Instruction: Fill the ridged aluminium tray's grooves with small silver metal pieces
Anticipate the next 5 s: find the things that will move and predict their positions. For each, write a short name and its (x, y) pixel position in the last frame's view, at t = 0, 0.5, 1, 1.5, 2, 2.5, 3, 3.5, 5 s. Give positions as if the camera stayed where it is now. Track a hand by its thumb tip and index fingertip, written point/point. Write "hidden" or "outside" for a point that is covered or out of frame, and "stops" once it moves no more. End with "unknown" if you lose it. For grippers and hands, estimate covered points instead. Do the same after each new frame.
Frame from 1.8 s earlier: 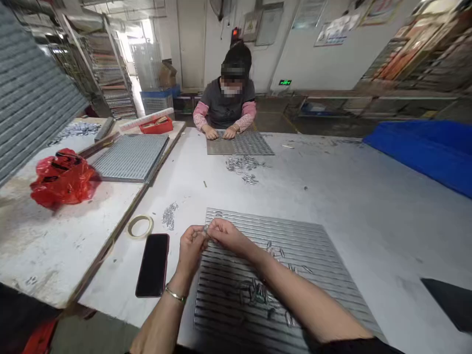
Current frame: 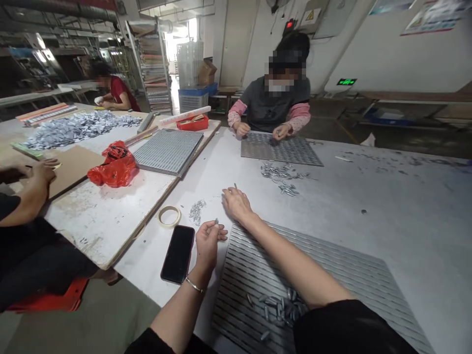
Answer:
dark sanding sponge with green edge: outside outside (396, 270) (305, 270) (295, 254) outside outside stops
small knife with pale handle: (235, 202) (235, 187) stops
small silver metal piece: (217, 222) (229, 215) (284, 271) (272, 248) (262, 230) (255, 215) hidden hidden hidden
left hand: (220, 223)/(216, 224) (232, 223)/(227, 218) (290, 284)/(276, 272) unknown
right hand: (225, 199)/(222, 195) (438, 287)/(464, 284) (412, 285)/(406, 263) (293, 279)/(291, 253) (304, 281)/(300, 253) outside (366, 289)/(363, 295) (383, 307)/(384, 315) (320, 251)/(310, 252)

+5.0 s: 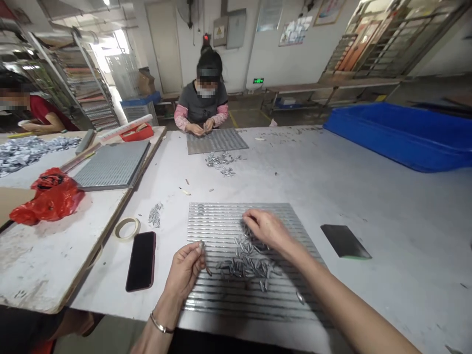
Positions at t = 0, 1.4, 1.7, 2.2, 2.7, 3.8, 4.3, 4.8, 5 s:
small knife with pale handle: (185, 192) (195, 252) (193, 257) (187, 243) (182, 264) (170, 271) (171, 273) (190, 213) (216, 190)
small silver metal piece: (201, 245) (189, 246) (187, 250) (176, 260) (178, 259) (165, 268) (166, 267) (166, 265) (172, 257)
left hand: (203, 248)/(201, 245) (189, 251)/(191, 247) (185, 257)/(186, 252) (175, 267)/(178, 265) (176, 265)/(179, 262) (164, 274)/(167, 271) (166, 274)/(168, 273) (165, 271)/(166, 269) (173, 260)/(174, 257)
right hand: (246, 215)/(242, 219) (196, 248)/(202, 257) (195, 253)/(199, 262) (190, 239)/(195, 248) (182, 259)/(190, 268) (172, 265)/(178, 275) (172, 265)/(179, 276) (192, 211)/(193, 217) (217, 190)/(215, 191)

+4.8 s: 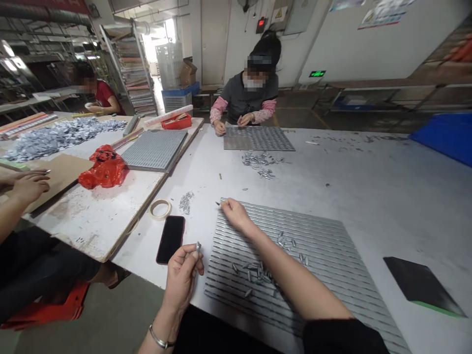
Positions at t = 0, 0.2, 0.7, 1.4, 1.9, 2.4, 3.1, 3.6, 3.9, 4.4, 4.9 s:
dark sanding sponge with green edge: (422, 286) (422, 286) (422, 286) (341, 260) (290, 273) (289, 271) (272, 258) (268, 244) (286, 259) (271, 230) (273, 234)
small knife with pale handle: (221, 205) (250, 188) (264, 186) stops
small silver metal piece: (198, 247) (204, 241) (242, 243) (283, 267) (268, 265) (251, 253) (257, 268) (250, 255) (246, 248) (261, 271) (263, 272)
left hand: (198, 252)/(197, 250) (206, 244)/(204, 241) (247, 249)/(241, 245) (290, 274)/(280, 269) (270, 268)/(265, 269) (262, 260)/(256, 259) (266, 267)/(260, 272) (271, 274)/(266, 282) (246, 252)/(242, 251) (264, 281)/(260, 279) (270, 283)/(265, 282)
right hand: (224, 203)/(223, 210) (252, 188)/(249, 188) (359, 231)/(371, 229) (353, 265)/(350, 241) (293, 284)/(287, 258) (282, 276)/(276, 251) (269, 265)/(265, 242) (268, 261)/(262, 239) (281, 271)/(279, 248) (265, 237)/(264, 218) (264, 237)/(262, 218)

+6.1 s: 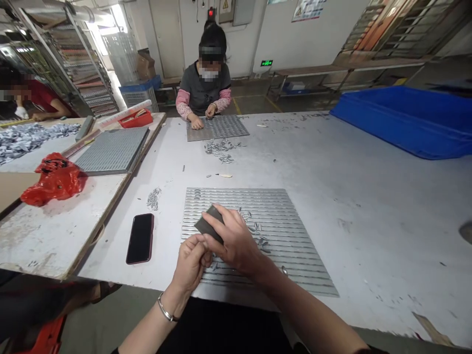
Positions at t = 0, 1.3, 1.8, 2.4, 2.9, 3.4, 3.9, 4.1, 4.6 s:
dark sanding sponge with green edge: (210, 224) (284, 228) (359, 250) stops
small silver metal piece: hidden (188, 203) (184, 200) (180, 197) stops
small silver metal piece: hidden hidden hidden hidden hidden hidden (217, 252) (203, 246) (160, 228)
left hand: (207, 240)/(207, 243) (189, 207)/(187, 205) (180, 195)/(179, 194) (203, 220)/(202, 217) (208, 240)/(210, 238) (206, 241)/(208, 240) (220, 257)/(223, 255) (205, 252)/(205, 256) (159, 230)/(161, 230)
right hand: (210, 237)/(207, 217) (283, 232)/(282, 218) (324, 231)/(323, 223) (257, 239)/(254, 243) (251, 240)/(251, 243) (255, 238)/(253, 240) (221, 256)/(221, 259) (203, 247)/(200, 240) (189, 177)/(189, 178)

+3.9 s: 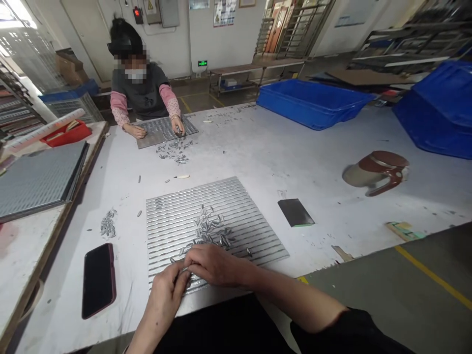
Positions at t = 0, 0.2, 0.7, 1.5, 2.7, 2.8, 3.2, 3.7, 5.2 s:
dark sanding sponge with green edge: (296, 212) (296, 212) (296, 212) (296, 212) (296, 212) (296, 212) (296, 212) (296, 212) (192, 237)
small knife with pale handle: (182, 176) (182, 176) (182, 176) (164, 216) (134, 282) (134, 271) (122, 298) (124, 270) (131, 236)
small silver metal piece: (185, 267) (171, 266) (118, 265) (132, 261) (128, 289) (123, 288) (120, 290) (117, 295) hidden
left hand: (189, 272)/(192, 267) (172, 274)/(175, 276) (115, 269)/(120, 266) (133, 265)/(139, 259) (126, 293)/(135, 285) (122, 295)/(130, 286) (117, 298)/(125, 289) (114, 304)/(123, 294) (200, 260)/(200, 266)
right hand: (190, 270)/(191, 273) (171, 268)/(166, 261) (146, 193)/(147, 193) (166, 215)/(163, 217) (138, 277)/(147, 286) (136, 271)/(145, 280) (128, 291)/(136, 302) (126, 268)/(135, 277) (195, 252)/(187, 229)

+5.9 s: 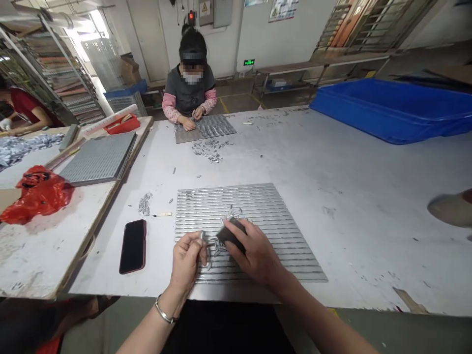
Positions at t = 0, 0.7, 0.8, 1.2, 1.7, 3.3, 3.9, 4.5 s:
dark sanding sponge with green edge: (232, 235) (327, 223) (338, 221) stops
small silver metal piece: (203, 236) (169, 203) (166, 201) (157, 196) (161, 199) hidden hidden hidden
left hand: (203, 238)/(205, 237) (166, 209)/(167, 208) (164, 202)/(164, 202) (157, 199)/(157, 198) (163, 200)/(162, 200) (166, 203)/(167, 204) stops

